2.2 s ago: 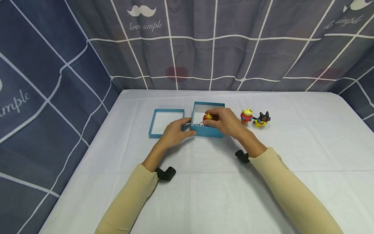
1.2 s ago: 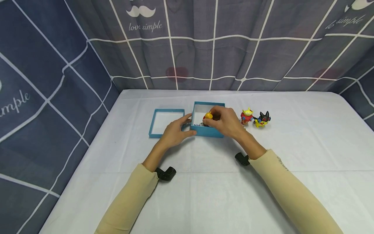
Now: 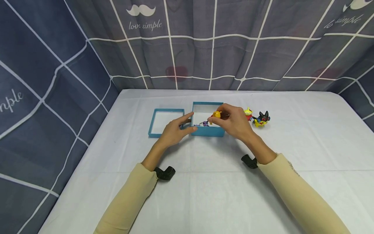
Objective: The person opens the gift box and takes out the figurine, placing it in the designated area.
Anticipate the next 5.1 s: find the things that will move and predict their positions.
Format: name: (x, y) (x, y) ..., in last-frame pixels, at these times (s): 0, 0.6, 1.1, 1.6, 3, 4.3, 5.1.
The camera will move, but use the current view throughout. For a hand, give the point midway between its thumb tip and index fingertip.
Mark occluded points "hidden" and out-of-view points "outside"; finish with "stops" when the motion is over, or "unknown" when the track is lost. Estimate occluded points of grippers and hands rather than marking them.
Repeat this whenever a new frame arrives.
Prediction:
yellow bear figurine with red shirt: (217, 116) (229, 117) (244, 120) (257, 121) (252, 130) stops
right hand: (212, 118) (225, 120) (239, 124) (252, 123) (249, 133) (249, 133) (254, 130)

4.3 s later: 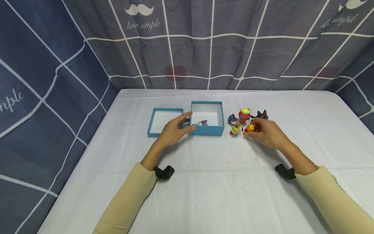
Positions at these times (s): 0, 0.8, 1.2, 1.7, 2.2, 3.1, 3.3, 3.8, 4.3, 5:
black and purple figurine: (203, 123) (203, 123) (203, 123) (203, 123) (203, 123) hidden hidden (199, 122) (198, 120) (196, 119)
right hand: (248, 132) (252, 128) (250, 121) (224, 125) (207, 120) (199, 119) stops

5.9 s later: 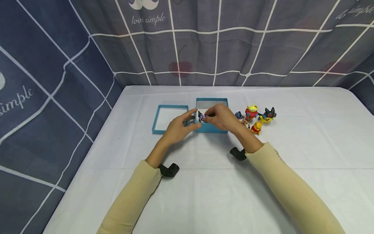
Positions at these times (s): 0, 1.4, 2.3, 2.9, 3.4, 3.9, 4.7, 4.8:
black and purple figurine: (201, 117) (205, 115) (217, 112) (233, 117) (249, 120) (265, 121) (272, 123) (272, 123)
right hand: (203, 118) (207, 113) (220, 108) (237, 114) (254, 117) (271, 118) (277, 119) (278, 118)

